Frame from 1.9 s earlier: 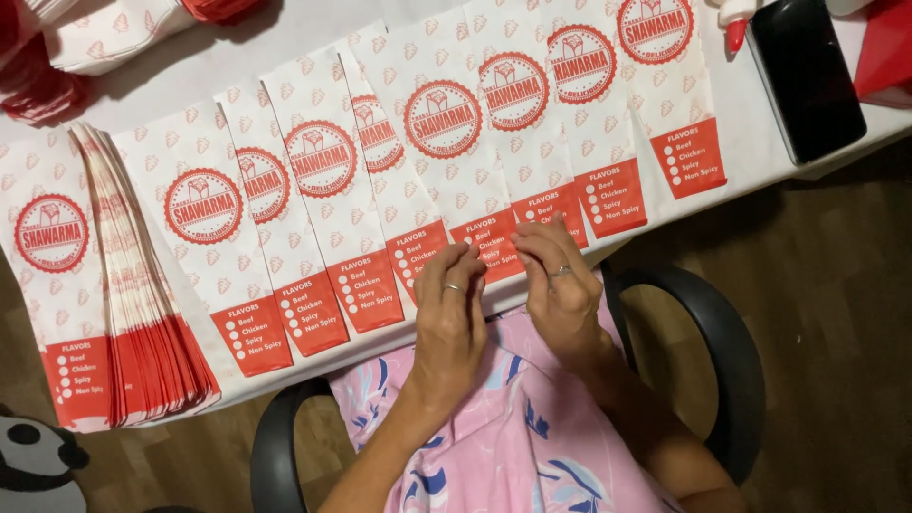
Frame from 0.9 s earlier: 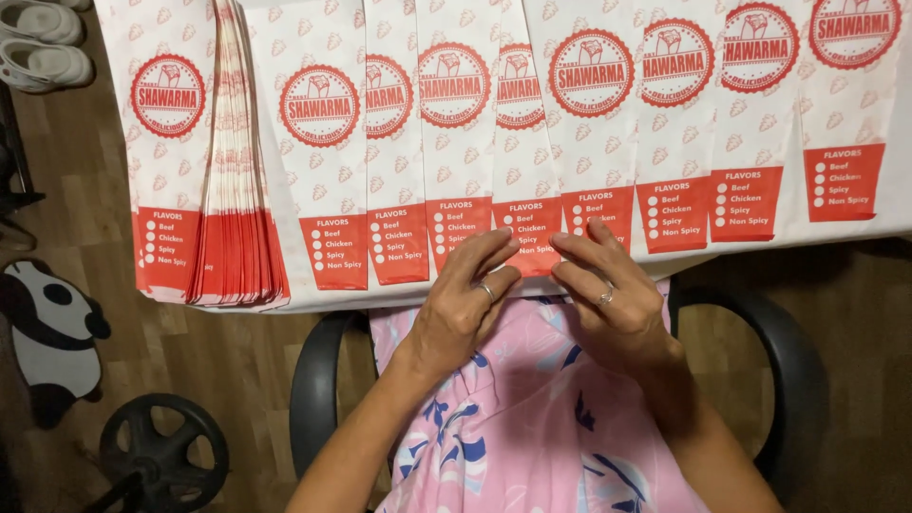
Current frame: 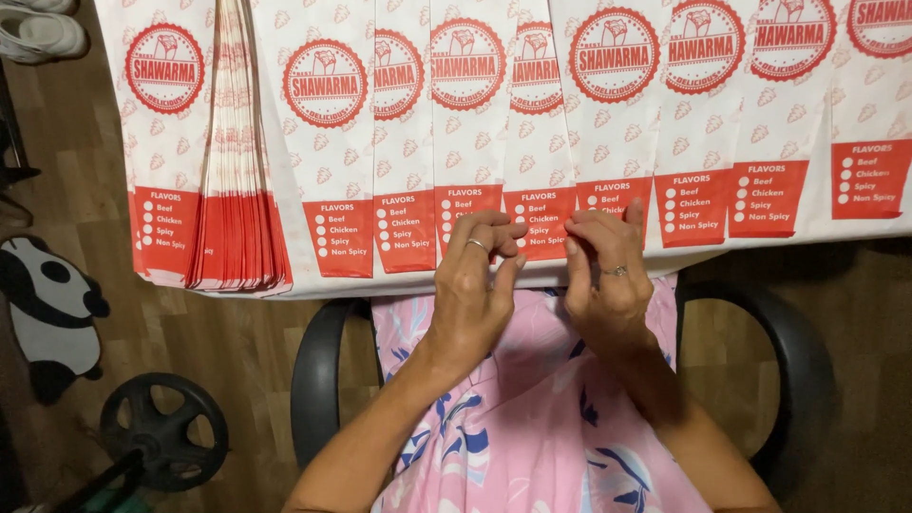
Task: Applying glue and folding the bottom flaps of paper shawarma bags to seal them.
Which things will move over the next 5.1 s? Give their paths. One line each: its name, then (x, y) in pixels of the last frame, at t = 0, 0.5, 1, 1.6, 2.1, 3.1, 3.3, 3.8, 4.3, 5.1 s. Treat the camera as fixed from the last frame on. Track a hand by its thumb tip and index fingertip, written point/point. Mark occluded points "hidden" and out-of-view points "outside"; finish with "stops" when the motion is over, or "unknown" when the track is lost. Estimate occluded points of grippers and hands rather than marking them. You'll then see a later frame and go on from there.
red and white shawarma paper bag: (467, 108) (467, 108) (467, 108) (466, 115) (467, 121) (456, 126) (456, 126) (446, 127) stops
left hand: (521, 254)/(513, 258) (521, 253)/(524, 236) (501, 275)/(519, 267) (451, 276)/(449, 261) (443, 276)/(443, 268) (423, 267)/(432, 254) (453, 263)/(433, 246) (424, 268)/(430, 255) (379, 289)/(375, 261) (377, 273)/(375, 281)
right hand: (566, 235)/(568, 226) (567, 237)/(568, 225) (567, 240)/(571, 232) (485, 270)/(478, 260) (486, 274)/(485, 268) (484, 255)/(481, 250) (484, 258)/(481, 252) (479, 257)/(473, 245) (410, 285)/(399, 267) (407, 273)/(420, 279)

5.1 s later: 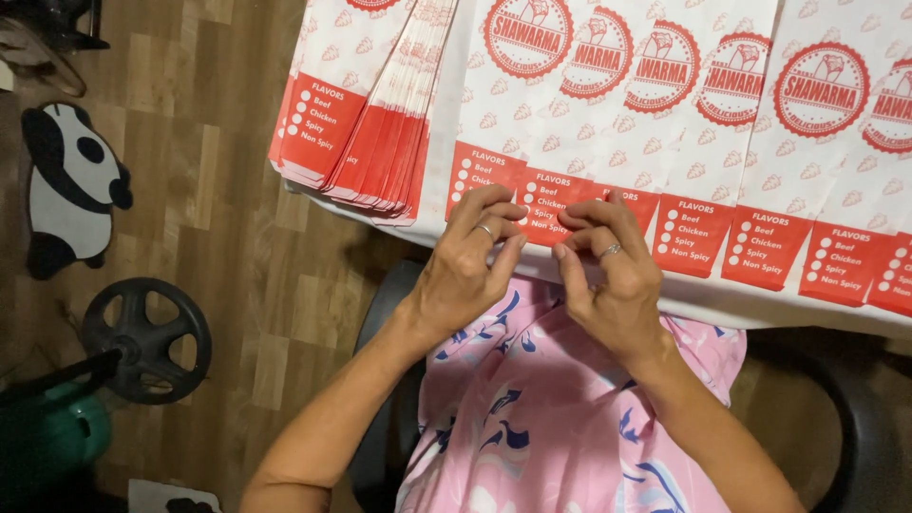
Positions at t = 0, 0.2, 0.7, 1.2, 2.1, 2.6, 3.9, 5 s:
left hand: (522, 231)/(514, 239) (521, 229)/(510, 233) (535, 232)/(522, 214) (515, 227)/(518, 212) (448, 232)/(463, 198) (453, 235)/(461, 221) (478, 218)/(452, 193) (440, 218)/(452, 195)
right hand: (557, 239)/(566, 249) (555, 234)/(570, 230) (560, 230)/(561, 213) (542, 228)/(562, 217) (466, 240)/(469, 216) (496, 244)/(497, 237) (488, 227)/(494, 218) (508, 241)/(506, 221)

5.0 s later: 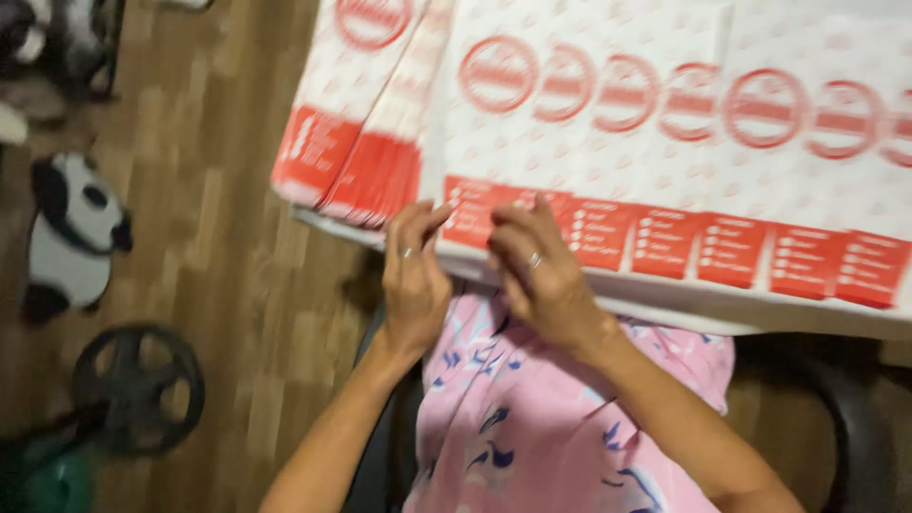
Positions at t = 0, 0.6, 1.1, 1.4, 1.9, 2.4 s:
left hand: (429, 235)/(440, 215) (467, 260)/(450, 214) (437, 259)/(467, 220) (548, 288)/(563, 275) (533, 271)/(536, 270) (520, 267)/(513, 261)
right hand: (492, 255)/(489, 237) (553, 260)/(578, 226) (657, 306)/(650, 257) (625, 304)/(620, 274) (679, 301)/(660, 278) (878, 306)/(834, 320)

